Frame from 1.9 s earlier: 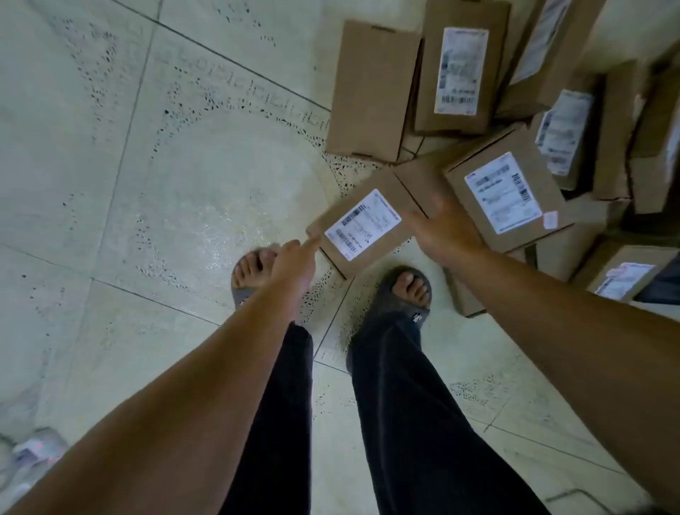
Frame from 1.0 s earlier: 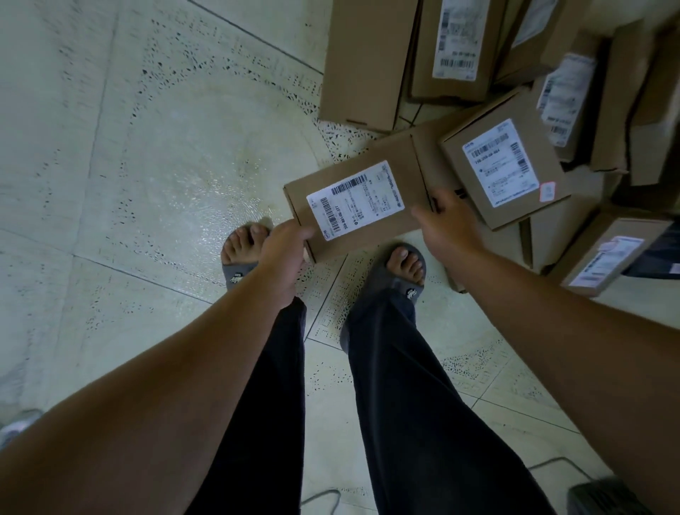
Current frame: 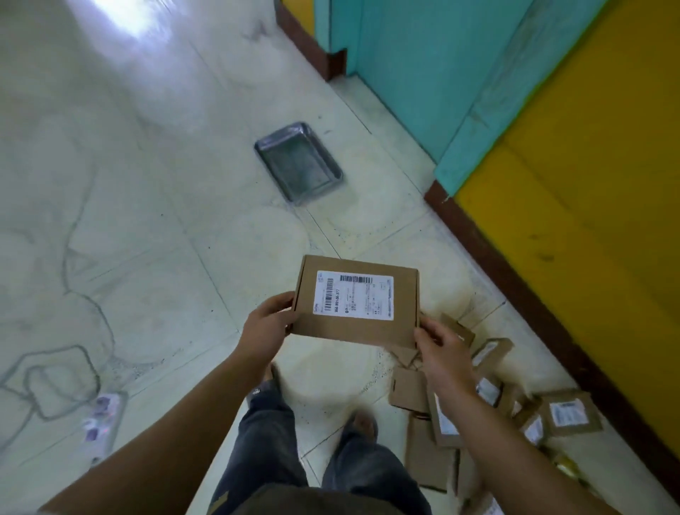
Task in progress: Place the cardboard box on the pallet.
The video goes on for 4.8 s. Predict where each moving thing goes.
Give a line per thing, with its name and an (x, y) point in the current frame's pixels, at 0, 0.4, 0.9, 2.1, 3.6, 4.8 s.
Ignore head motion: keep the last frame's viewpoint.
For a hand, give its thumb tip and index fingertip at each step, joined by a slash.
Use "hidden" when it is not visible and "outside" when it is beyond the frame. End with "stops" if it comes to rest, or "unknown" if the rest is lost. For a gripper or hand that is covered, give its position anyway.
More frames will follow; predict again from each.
flat cardboard box with white shipping label: (356, 299) (214, 211) (132, 87) outside (291, 129) (293, 128)
left hand: (295, 311)/(303, 292) (137, 227)/(151, 206) (62, 96)/(75, 79) outside (273, 122)/(283, 126) (271, 104)/(275, 109)
right hand: (415, 324)/(412, 310) (294, 238)/(296, 225) (210, 120)/(206, 109) (195, 17)/(207, 20) (293, 152)/(300, 152) (282, 136)/(287, 142)

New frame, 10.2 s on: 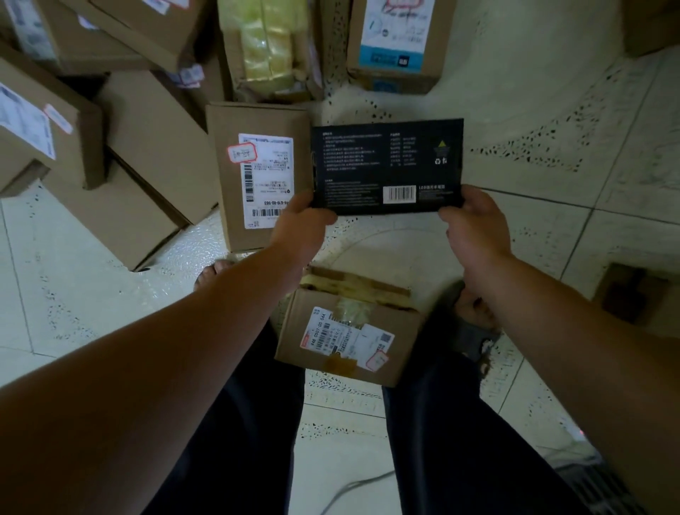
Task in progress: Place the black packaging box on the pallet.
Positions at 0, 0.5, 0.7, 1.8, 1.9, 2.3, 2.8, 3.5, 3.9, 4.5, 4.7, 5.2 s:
black packaging box: (388, 167) (436, 162) hidden hidden hidden hidden hidden hidden hidden hidden hidden hidden
left hand: (332, 224)/(334, 196) (292, 247)/(318, 196) unknown
right hand: (441, 212)/(440, 188) (570, 259)/(575, 211) unknown

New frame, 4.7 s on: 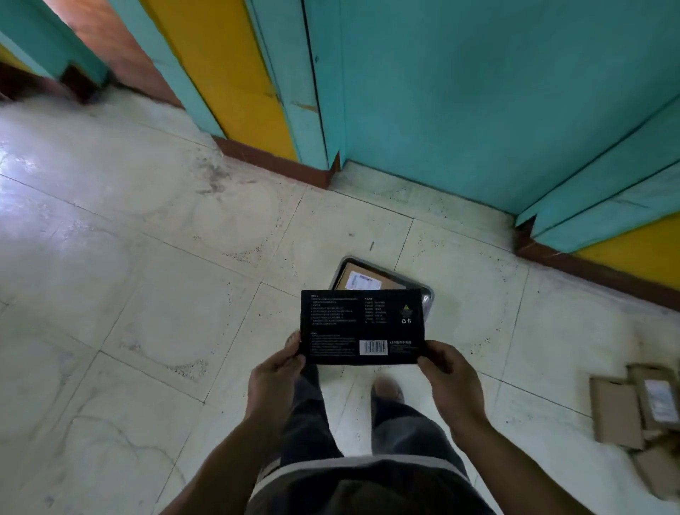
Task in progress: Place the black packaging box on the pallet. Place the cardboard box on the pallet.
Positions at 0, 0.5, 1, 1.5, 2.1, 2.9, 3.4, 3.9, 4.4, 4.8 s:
black packaging box: (362, 327) (341, 299) (351, 309) (353, 312) (353, 313) (350, 315) (350, 315) (350, 315) hidden hidden
left hand: (302, 362)/(306, 344) (296, 303)/(298, 292) (319, 313)/(321, 306) (324, 312)/(325, 307) (328, 308)/(328, 307) (342, 302)/(344, 302) (374, 265)/(378, 270) (549, 390)/(551, 396) outside outside
right hand: (420, 356)/(418, 341) (376, 327)/(375, 317) (373, 328)/(374, 324) (371, 331)/(373, 328) (371, 326)/(372, 328) (370, 331)/(371, 331) (398, 343)/(390, 341) outside outside outside

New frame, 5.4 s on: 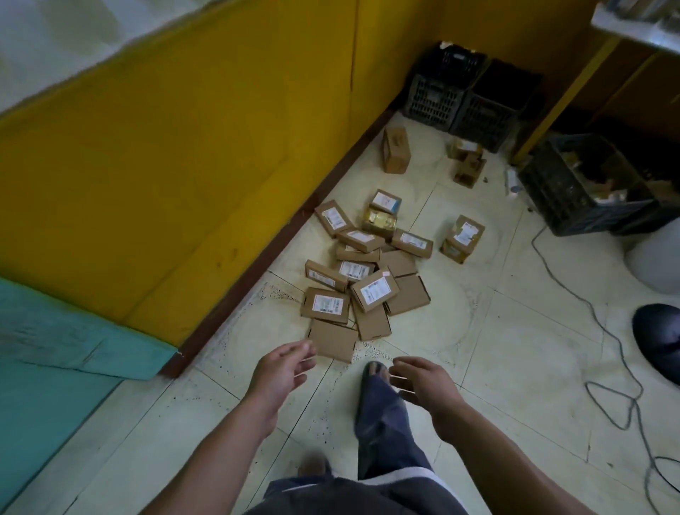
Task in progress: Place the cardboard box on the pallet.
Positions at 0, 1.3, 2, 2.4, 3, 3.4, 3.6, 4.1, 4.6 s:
plain flat cardboard box: (333, 341) (333, 341) (331, 342) (332, 334) (335, 274) (336, 260) (330, 270) (320, 315) (363, 472)
left hand: (303, 344)/(312, 341) (310, 323)/(311, 323) (312, 339)/(306, 338) (310, 334)/(307, 332) (303, 290)/(302, 280) (301, 287)/(295, 274) (286, 304)/(281, 288) (275, 379)/(263, 355) outside
right hand: (394, 366)/(389, 364) (351, 342)/(351, 344) (349, 352)/(348, 348) (354, 343)/(346, 338) (371, 278)/(367, 271) (385, 257)/(379, 249) (385, 270)/(378, 261) (390, 303)/(376, 292) (421, 404)/(405, 400)

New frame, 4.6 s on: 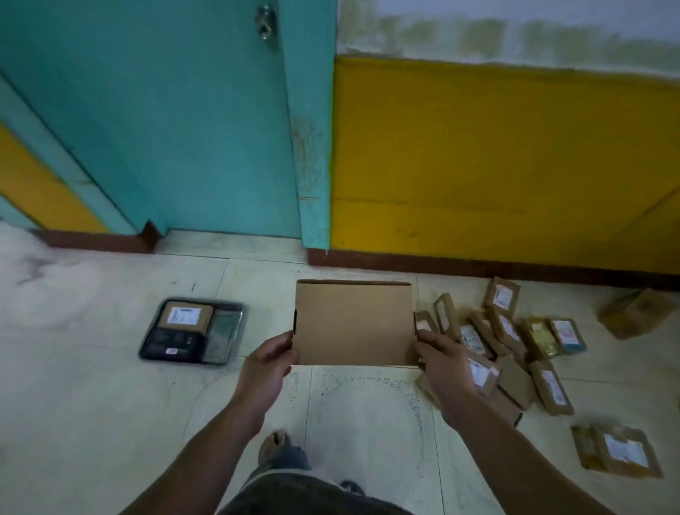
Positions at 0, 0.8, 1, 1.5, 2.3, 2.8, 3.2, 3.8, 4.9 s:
plain flat cardboard box: (354, 323) (146, 338) (149, 310) (145, 301) (190, 317) (207, 329) stops
left hand: (296, 352)/(300, 331) (90, 388)/(92, 379) (104, 357)/(105, 351) (120, 340)/(121, 339) (183, 339)/(181, 342) (204, 347)/(205, 351) (208, 347)/(210, 357) (204, 342)/(205, 350) (64, 222)/(69, 217)
right hand: (419, 344)/(413, 330) (210, 315)/(204, 311) (198, 284)/(194, 282) (173, 271)/(178, 274) (209, 297)/(207, 300) (220, 311)/(221, 309) (222, 314)/(223, 313) (221, 313)/(222, 312) (130, 221)/(130, 223)

